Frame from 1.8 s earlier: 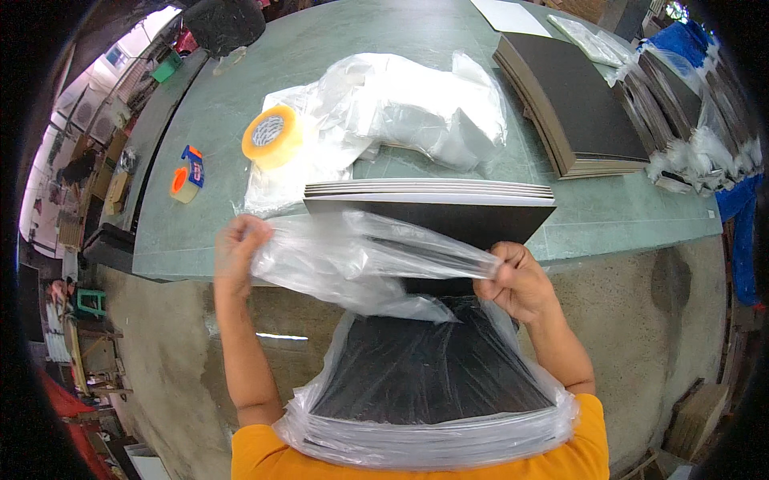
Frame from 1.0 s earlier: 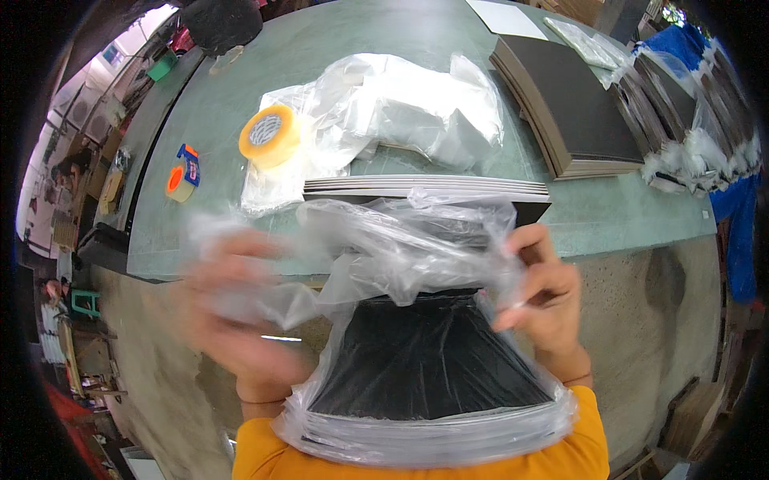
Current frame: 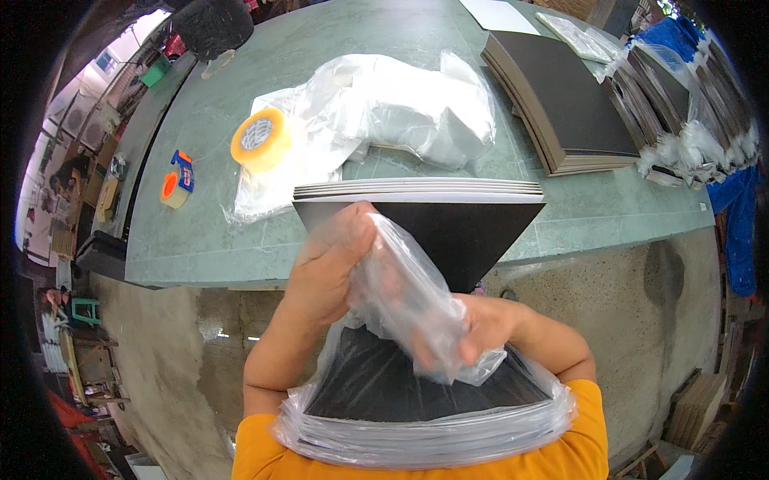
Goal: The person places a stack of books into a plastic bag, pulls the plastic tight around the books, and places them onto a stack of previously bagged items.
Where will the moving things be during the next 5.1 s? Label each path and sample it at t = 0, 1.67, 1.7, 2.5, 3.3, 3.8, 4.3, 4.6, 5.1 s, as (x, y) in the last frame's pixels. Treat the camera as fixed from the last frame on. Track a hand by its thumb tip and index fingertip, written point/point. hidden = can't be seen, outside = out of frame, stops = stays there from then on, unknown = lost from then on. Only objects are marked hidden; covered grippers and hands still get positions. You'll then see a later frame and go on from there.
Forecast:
stack of black-and-white boards: (433, 214) (399, 203) (401, 205) (406, 224) stops
clear plastic bag: (408, 300) (391, 249) (395, 257) (426, 355) (415, 374) stops
clear plastic bag: hidden (299, 306) (300, 303) (322, 313) (390, 298) (407, 293) (380, 276) (437, 297) (461, 301)
left hand: (375, 228)/(389, 244) (276, 256)/(291, 210) (277, 258)/(294, 215) (351, 307)/(350, 298) (393, 251)/(412, 195) (404, 249)/(384, 226) (187, 232)/(186, 218) (406, 311)/(415, 303) (382, 312)/(386, 309)
right hand: (464, 330)/(432, 324) (563, 250)/(545, 210) (565, 253)/(546, 217) (495, 293)/(493, 288) (400, 315)/(394, 292) (425, 290)/(426, 287) (469, 287)/(465, 285) (445, 332)/(439, 269) (523, 284)/(477, 307)

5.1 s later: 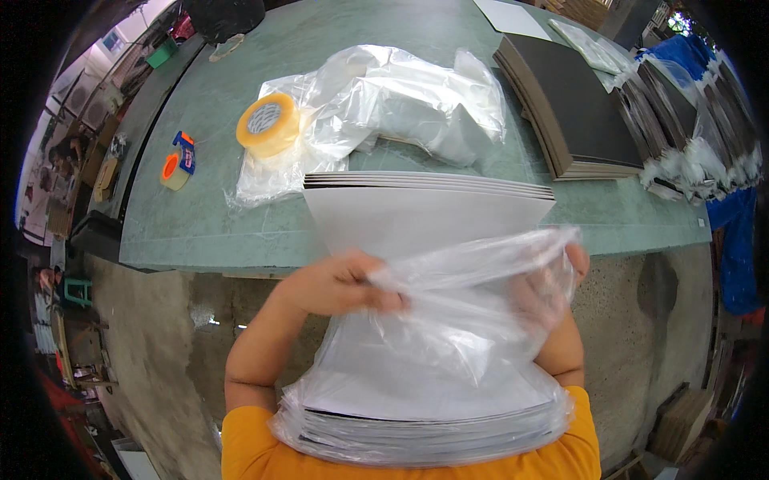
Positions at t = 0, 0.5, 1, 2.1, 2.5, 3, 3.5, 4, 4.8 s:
stack of black-and-white boards: (427, 214) (427, 214) (424, 193) (426, 220) stops
stack of plastic-wrapped boards: (423, 408) (423, 408) (423, 408) (425, 404) (418, 389) (427, 364) (435, 346) (423, 367) (426, 396)
clear plastic bag: (475, 294) (417, 301) (420, 244) (422, 359) (418, 348) (421, 338) (435, 317) (419, 344) (426, 367)
bunch of clear plastic bags: hidden hidden hidden hidden hidden (429, 94) (441, 99) (435, 48) (419, 273)
left hand: (392, 301)/(396, 299) (340, 331)/(332, 315) (284, 243)/(313, 186) (346, 295)/(349, 292) (318, 370)/(339, 358) (268, 200)/(265, 207) (432, 114)/(435, 97) (381, 28)/(381, 35) (369, 239)/(372, 248)
right hand: (537, 279)/(491, 300) (505, 316)/(502, 310) (556, 251)/(553, 209) (488, 289)/(484, 288) (549, 334)/(513, 338) (477, 337)/(451, 317) (481, 394)/(465, 375) (431, 342)/(410, 318) (482, 232)/(426, 242)

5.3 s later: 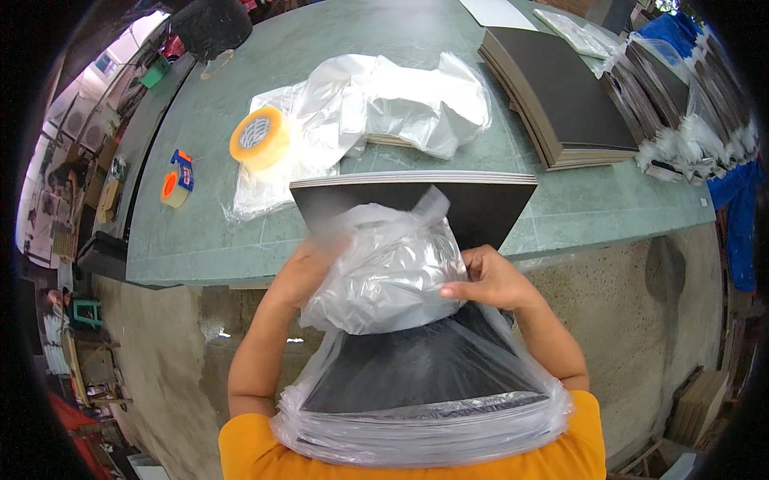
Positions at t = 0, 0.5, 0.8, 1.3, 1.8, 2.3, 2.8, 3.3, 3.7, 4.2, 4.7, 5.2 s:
bunch of clear plastic bags: (387, 270) (411, 276) (419, 266) (384, 285) (364, 294) (381, 279) (363, 292) (331, 277) (316, 281) (310, 262) (288, 265) (273, 281)
clear plastic bag: hidden hidden hidden hidden hidden hidden hidden (409, 264) (442, 308) (430, 317) (430, 285) (369, 277)
left hand: (341, 238)/(350, 235) (428, 288)/(420, 241) (401, 270)/(408, 249) (378, 301)/(359, 251) (213, 259)/(215, 263) (443, 298)/(446, 253) (223, 272)/(222, 264) (341, 265)/(333, 255) (448, 355)/(448, 326) (378, 350)/(389, 341) (353, 344)/(362, 335) (264, 268)/(259, 264)
right hand: (444, 287)/(440, 282) (437, 270)/(448, 278) (471, 242)/(461, 242) (458, 270)/(441, 268) (497, 283)/(492, 277) (457, 284)/(453, 288) (519, 265)/(511, 271) (505, 247)/(483, 267) (471, 324)/(485, 287) (440, 375)/(440, 372) (495, 291)/(488, 277) (534, 272)/(532, 253)

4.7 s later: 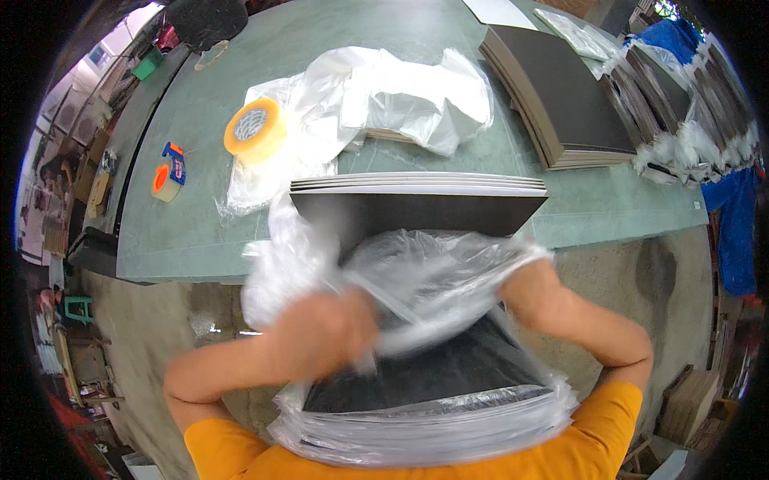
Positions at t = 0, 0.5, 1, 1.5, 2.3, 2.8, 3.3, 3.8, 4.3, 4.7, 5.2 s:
stack of plastic-wrapped boards: (423, 402) (423, 402) (423, 402) (430, 413) (429, 416) (419, 418) (429, 408) stops
bunch of clear plastic bags: (286, 266) (275, 285) (247, 215) (303, 305) (309, 308) (313, 312) (372, 267) (387, 257) (413, 279) (355, 270) (378, 259)
clear plastic bag: (433, 286) (384, 283) (413, 280) (425, 348) (424, 365) (429, 382) (428, 368) stops
left hand: (353, 345)/(362, 336) (260, 269)/(254, 265) (294, 276)/(290, 246) (342, 289)/(347, 281) (359, 322)/(355, 316) (395, 382)/(411, 373) (305, 178)/(321, 190) (367, 243)/(353, 204) (435, 300)/(436, 229) (244, 235)/(235, 217) (223, 221)/(212, 216)
right hand: (493, 290)/(486, 276) (535, 273)/(535, 254) (560, 276)/(562, 253) (480, 297)/(479, 290) (478, 320)/(474, 316) (442, 373)/(419, 345) (435, 294)/(422, 271) (472, 294)/(462, 250) (440, 293)/(449, 289) (497, 274)/(491, 277) (545, 252)/(540, 251)

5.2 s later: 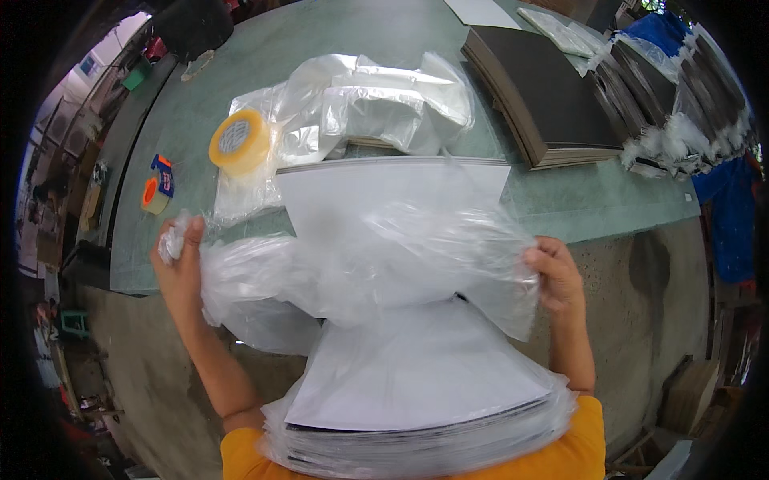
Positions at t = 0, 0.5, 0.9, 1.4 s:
bunch of clear plastic bags: (361, 266) (350, 254) (381, 269) (370, 313)
left hand: (209, 232)/(199, 226) (248, 212)/(232, 202) (415, 289)/(407, 279) (314, 313)/(332, 295)
right hand: (531, 254)/(526, 254) (485, 261)/(487, 270) (429, 284)/(430, 260) (478, 362)/(465, 353)

